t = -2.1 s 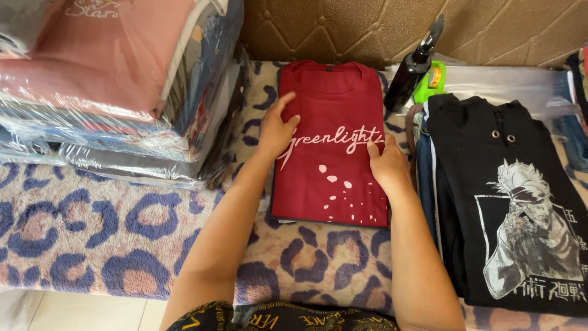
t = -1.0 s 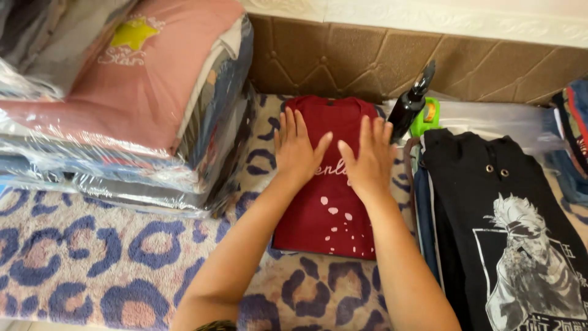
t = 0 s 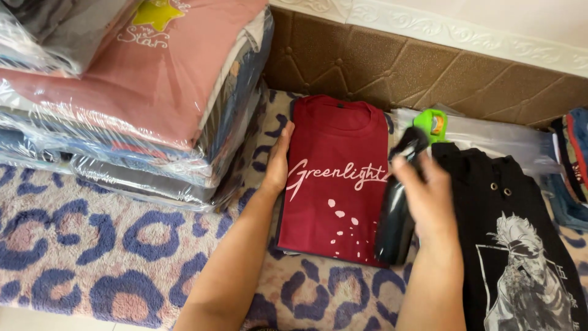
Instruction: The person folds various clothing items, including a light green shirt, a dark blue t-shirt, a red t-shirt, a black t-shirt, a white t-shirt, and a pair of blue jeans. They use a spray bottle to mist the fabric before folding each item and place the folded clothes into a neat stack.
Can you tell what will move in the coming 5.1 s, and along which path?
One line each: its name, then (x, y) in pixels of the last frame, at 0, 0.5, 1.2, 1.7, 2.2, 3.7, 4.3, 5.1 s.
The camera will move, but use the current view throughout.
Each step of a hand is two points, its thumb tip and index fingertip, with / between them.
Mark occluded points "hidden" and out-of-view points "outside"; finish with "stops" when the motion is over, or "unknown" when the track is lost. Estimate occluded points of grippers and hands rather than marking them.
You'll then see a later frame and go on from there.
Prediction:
black spray bottle: (397, 207) (408, 201) (416, 123) (427, 122) stops
black anime-print hoodie: (510, 241) (510, 241) (510, 241) (510, 241) (496, 254) (508, 257) (503, 252) (507, 260)
left hand: (283, 131)/(290, 122) (285, 130)/(292, 123) (285, 129)/(290, 122) (378, 165)/(375, 148) (453, 171)/(433, 154) (518, 176)/(503, 166) (492, 223)/(446, 204) (514, 234)/(487, 216)
right hand: (394, 164)/(403, 150) (412, 160)/(431, 157) (419, 99)/(453, 84) (527, 177)/(540, 170) (513, 189)/(528, 184) (513, 189)/(531, 184) (515, 187)/(533, 186) (521, 188)/(535, 188)

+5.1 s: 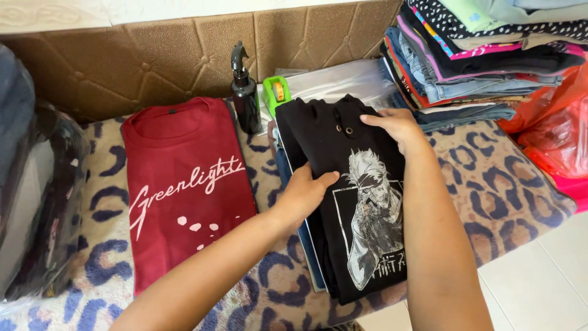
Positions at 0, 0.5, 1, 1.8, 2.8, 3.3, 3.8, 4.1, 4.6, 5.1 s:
black spray bottle: (244, 97) (244, 97) (244, 97) (244, 97) (244, 97) (244, 97) (250, 101) (253, 175) (269, 163) (256, 111)
black anime-print hoodie: (360, 195) (413, 163) (173, 162) (191, 190) stops
left hand: (342, 175)/(328, 164) (387, 152)/(382, 92) (60, 121)/(63, 76) (139, 173)/(116, 164) (170, 158)/(139, 135) (124, 159)/(115, 148) (101, 161)/(110, 151) (90, 165)/(114, 151) (89, 164)/(110, 149) (98, 163)/(114, 150)
right hand: (366, 119)/(380, 114) (462, 103)/(433, 96) (288, 78)/(281, 64) (233, 156)/(241, 149) (192, 151)/(194, 116) (227, 119)/(253, 101) (238, 75)/(265, 42) (217, 148)/(220, 141) (234, 137)/(263, 138) (240, 88)/(255, 70)

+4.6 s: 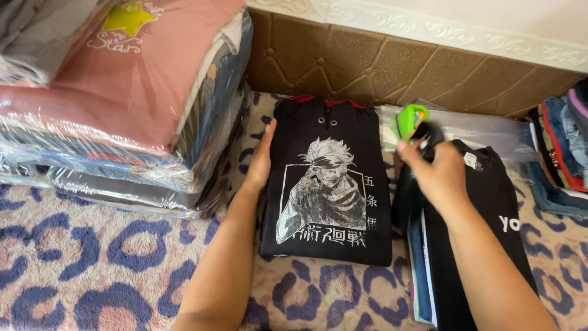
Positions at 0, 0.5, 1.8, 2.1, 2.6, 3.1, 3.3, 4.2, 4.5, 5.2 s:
black spray bottle: (412, 182) (403, 132) (403, 113) stops
black t-shirt with white lettering: (478, 234) (478, 234) (478, 234) (470, 234) (515, 251) (495, 248) (511, 248) hidden (342, 135) (329, 174)
left hand: (268, 127)/(275, 121) (271, 129)/(276, 122) (439, 177)/(419, 165) (436, 156)/(411, 145) (513, 212)/(506, 217) (454, 165)/(447, 158) (487, 173)/(477, 164) outside (293, 42)/(282, 31) (290, 128)/(293, 98)
right hand: (394, 148)/(413, 158) (402, 107)/(422, 96) (495, 173)/(501, 178) (489, 171)/(496, 171) (527, 153)/(524, 155) (514, 172)/(526, 163) (515, 182)/(524, 169) unknown

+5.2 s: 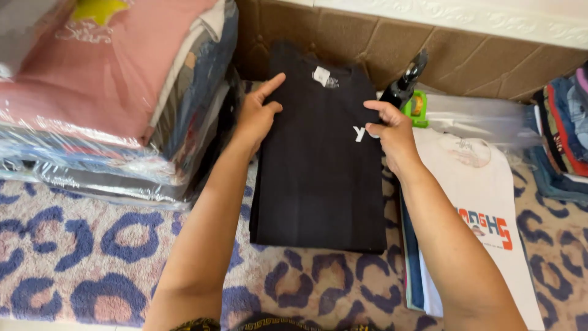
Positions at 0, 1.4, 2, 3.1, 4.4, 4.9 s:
black spray bottle: (400, 90) (400, 90) (400, 90) (400, 90) (414, 176) (412, 154)
left hand: (281, 109)/(283, 76) (284, 130)/(277, 117) (286, 148)/(284, 127) (326, 118)/(302, 82) (251, 101)/(266, 97) (254, 98)/(263, 93)
right hand: (363, 131)/(365, 105) (369, 138)/(367, 119) (370, 150)/(375, 127) (347, 126)/(362, 90) (393, 147)/(399, 142) (400, 113)/(413, 112)

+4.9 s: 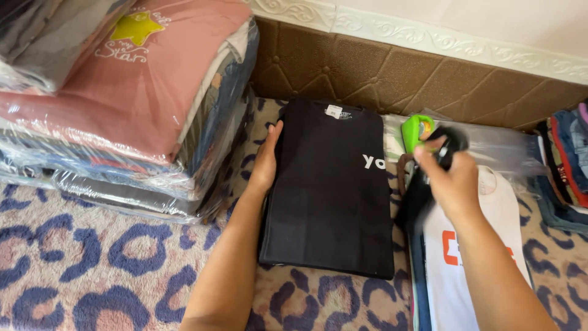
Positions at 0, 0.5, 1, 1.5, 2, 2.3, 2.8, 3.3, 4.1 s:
black spray bottle: (423, 186) (398, 118) (409, 116) stops
white t-shirt with orange and blue logo: (473, 253) (473, 253) (473, 253) (465, 250) (487, 246) (507, 253) (499, 257) (487, 253) (499, 259)
left hand: (271, 126)/(278, 121) (271, 127)/(278, 120) (345, 147)/(340, 128) (434, 168)/(408, 161) (432, 167)/(421, 157) (473, 188)/(483, 192) (483, 214)/(483, 211) (440, 172)/(421, 161) (512, 222)/(544, 210)
right hand: (412, 147)/(424, 147) (397, 91)/(415, 89) (473, 165)/(494, 153) (484, 180)/(494, 185) (509, 184)/(516, 172) (513, 193)/(528, 180) (513, 198)/(532, 184) (516, 187)/(528, 181) (527, 202)/(538, 178)

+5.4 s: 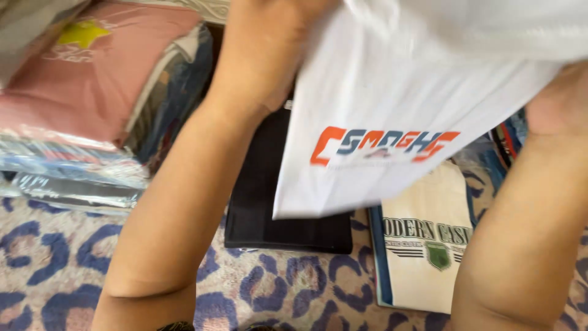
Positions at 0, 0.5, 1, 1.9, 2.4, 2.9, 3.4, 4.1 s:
white t-shirt with orange and blue logo: (386, 120) (288, 168) (291, 170) (286, 165) (290, 164) (286, 171) (276, 177) (276, 177)
left hand: (329, 14)/(334, 3) (254, 109)/(249, 97) (258, 131)/(255, 117) (249, 168)/(249, 149) (254, 132)/(250, 114) (243, 194)/(244, 167) (298, 115)/(271, 81) (252, 117)/(234, 104)

